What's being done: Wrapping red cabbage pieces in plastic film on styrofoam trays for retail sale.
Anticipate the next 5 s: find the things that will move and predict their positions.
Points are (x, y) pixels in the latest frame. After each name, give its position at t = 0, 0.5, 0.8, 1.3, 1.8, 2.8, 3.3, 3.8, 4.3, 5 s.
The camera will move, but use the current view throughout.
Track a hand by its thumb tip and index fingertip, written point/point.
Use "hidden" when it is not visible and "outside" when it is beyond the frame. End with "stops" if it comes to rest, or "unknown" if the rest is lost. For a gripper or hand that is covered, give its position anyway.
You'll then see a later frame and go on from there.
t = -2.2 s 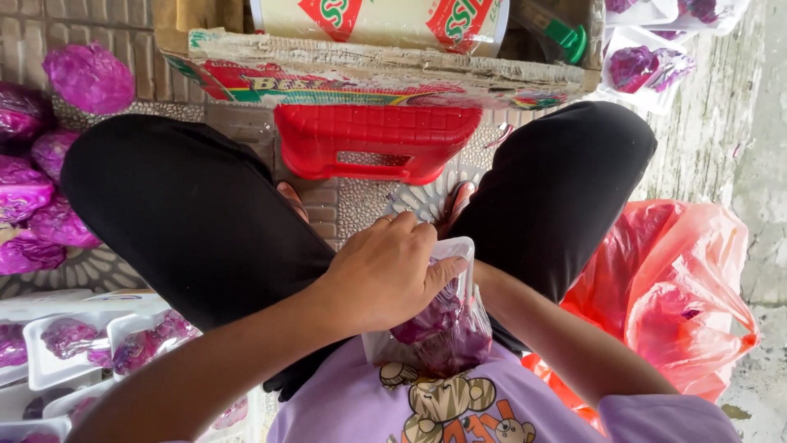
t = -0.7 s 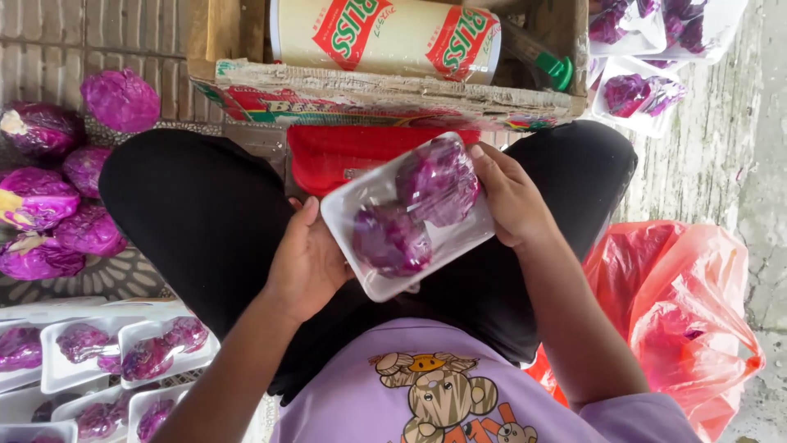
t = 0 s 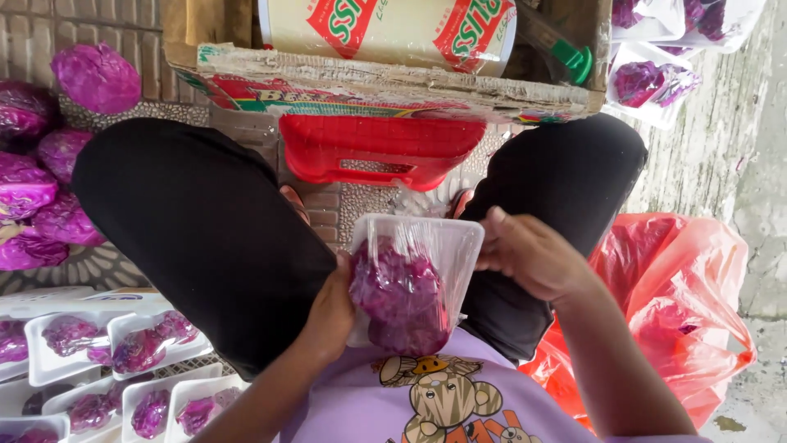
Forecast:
film-wrapped foam tray of red cabbage: (412, 283) (419, 296) (419, 299) (411, 303) (414, 303) (413, 306) (406, 314) (404, 301) (405, 296) (405, 308)
left hand: (340, 258)/(378, 263) (350, 274)/(379, 307) (350, 279)/(386, 302) (390, 215)/(399, 252) (365, 171)/(372, 182) (352, 191)/(363, 220) (345, 214)/(339, 233) (378, 251)/(379, 260) (376, 258)/(373, 264) (377, 265)/(372, 274)
right hand: (487, 201)/(453, 238) (440, 212)/(434, 227) (435, 234)/(421, 253) (436, 242)/(419, 253) (432, 243)/(417, 254) (429, 247)/(425, 264) (424, 252)/(420, 269) (439, 238)/(429, 254) (478, 275)/(453, 266) (504, 213)/(501, 228)

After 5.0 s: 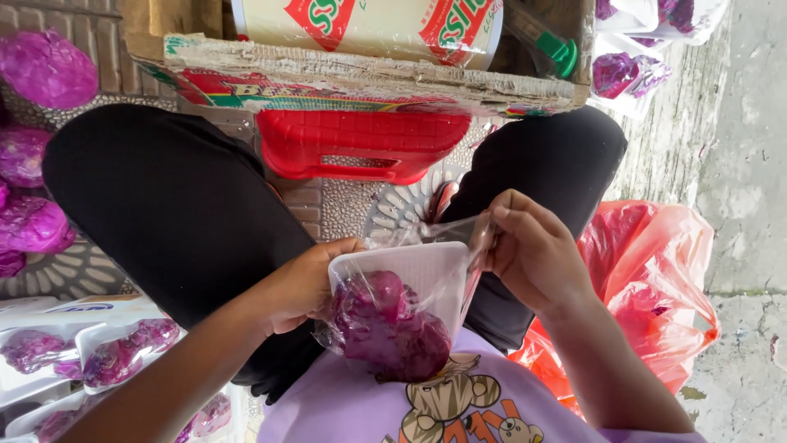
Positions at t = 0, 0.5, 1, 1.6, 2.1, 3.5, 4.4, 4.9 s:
film-wrapped foam tray of red cabbage: (397, 309) (398, 312) (400, 313) (400, 320) (397, 314) (404, 314) (410, 311) (409, 292)
left hand: (367, 266)/(362, 276) (375, 268)/(373, 271) (375, 267)/(370, 278) (374, 265)/(374, 277) (366, 274)/(374, 275) (375, 278)/(369, 281) (355, 324)/(338, 340) (282, 303)/(271, 342)
right hand: (494, 211)/(491, 226) (439, 221)/(446, 251) (426, 213)/(433, 221) (420, 238)/(432, 260) (416, 246)/(413, 258) (432, 229)/(425, 259) (470, 261)/(431, 255) (453, 216)/(421, 225)

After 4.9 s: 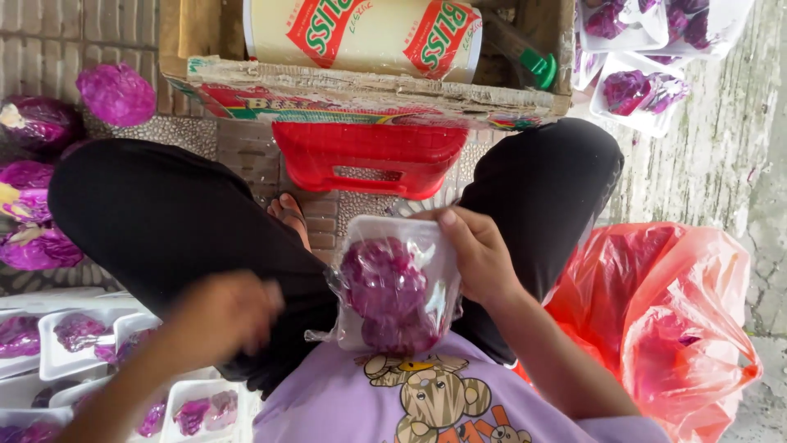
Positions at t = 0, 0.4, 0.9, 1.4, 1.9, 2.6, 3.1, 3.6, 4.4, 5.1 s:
film-wrapped foam tray of red cabbage: (396, 284) (395, 235) (335, 196) (349, 208) (350, 229) (369, 260) (367, 240) (392, 271) (384, 297) (376, 319)
left hand: (278, 288)/(266, 323) (392, 144)/(383, 196) (235, 149)/(293, 183) (256, 171)/(301, 203) (271, 214)/(307, 225) (288, 244)/(321, 260) (284, 240)/(344, 252) (355, 219)/(360, 196) (386, 192)/(383, 193) (387, 298)/(402, 301)
right hand: (439, 212)/(412, 222) (376, 127)/(374, 149) (434, 197)/(402, 176) (420, 236)/(397, 231) (435, 203)/(422, 204) (446, 194)/(444, 203) (471, 202)/(443, 178) (461, 213)/(423, 234) (475, 242)/(425, 272) (452, 263)/(404, 260)

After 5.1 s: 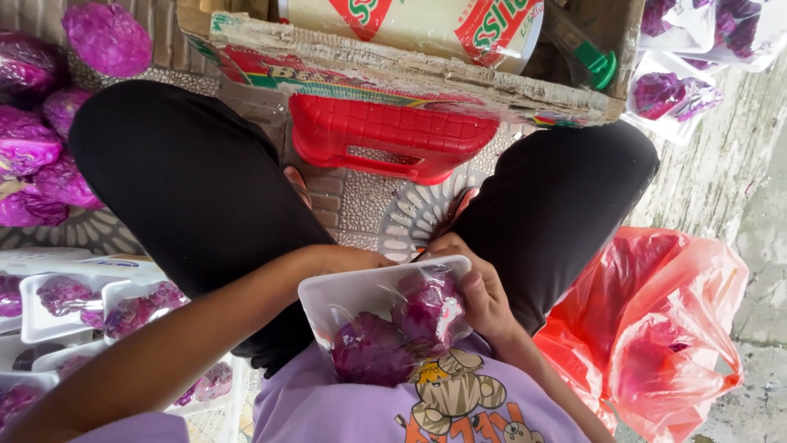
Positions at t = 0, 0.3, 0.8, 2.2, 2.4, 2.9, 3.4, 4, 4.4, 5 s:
film-wrapped foam tray of red cabbage: (387, 317) (395, 315) (396, 281) (419, 230) (420, 267) (421, 297) (417, 319) (406, 327) (401, 321) (397, 322)
left hand: (397, 294)/(409, 296) (377, 303)/(389, 294) (342, 233)/(348, 229) (287, 226)/(297, 199) (403, 242)/(393, 243) (426, 302)/(407, 298) (446, 264)/(411, 271) (430, 211)/(421, 210) (418, 267)/(409, 276) (402, 296)/(413, 299)
right hand: (480, 273)/(425, 262) (484, 267)/(425, 268) (465, 214)/(453, 230) (533, 203)/(455, 197) (509, 226)/(444, 218) (500, 255)/(440, 250) (504, 286)/(442, 277) (515, 306)/(438, 279) (517, 296)/(454, 244) (497, 286)/(427, 253)

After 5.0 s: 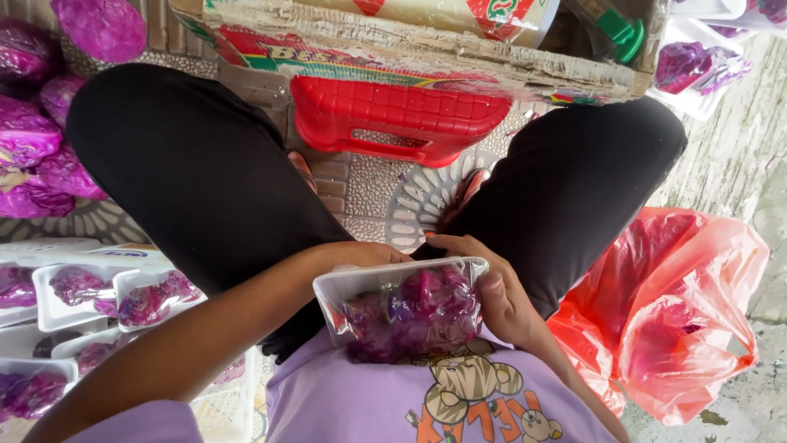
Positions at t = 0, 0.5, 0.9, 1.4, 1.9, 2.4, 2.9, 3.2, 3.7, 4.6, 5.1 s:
left hand: (406, 280)/(418, 283) (396, 263)/(399, 278) (453, 267)/(460, 271) (461, 263)/(445, 264) (458, 252)/(440, 262) (462, 244)/(441, 245) (464, 241)/(469, 240) (469, 252)/(462, 249) (458, 237)/(452, 233) (473, 247)/(454, 243) (472, 237)/(453, 246)
right hand: (504, 273)/(431, 238) (515, 252)/(426, 265) (505, 253)/(427, 259) (502, 252)/(436, 267) (502, 251)/(431, 270) (495, 249)/(433, 266) (509, 246)/(421, 252) (504, 247)/(436, 253) (507, 256)/(439, 272) (492, 251)/(432, 257) (488, 249)/(438, 263)

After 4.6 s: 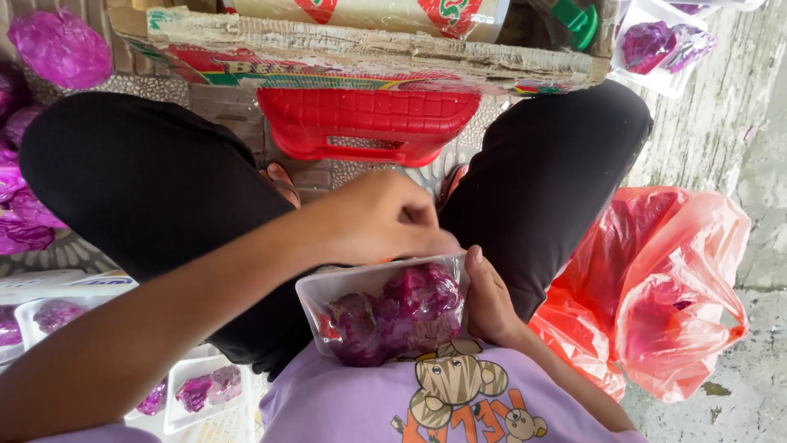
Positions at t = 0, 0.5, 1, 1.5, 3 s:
film-wrapped foam tray of red cabbage: (384, 309) (386, 308) (383, 312) (402, 263) (21, 338)
left hand: (450, 250)/(432, 246) (450, 238)/(432, 249) (448, 260)/(430, 268) (344, 166)/(372, 187) outside/(26, 364)
right hand: (472, 250)/(415, 261) (468, 249)/(420, 267) (477, 261)/(448, 222) (488, 220)/(455, 217) (213, 322)/(193, 291)

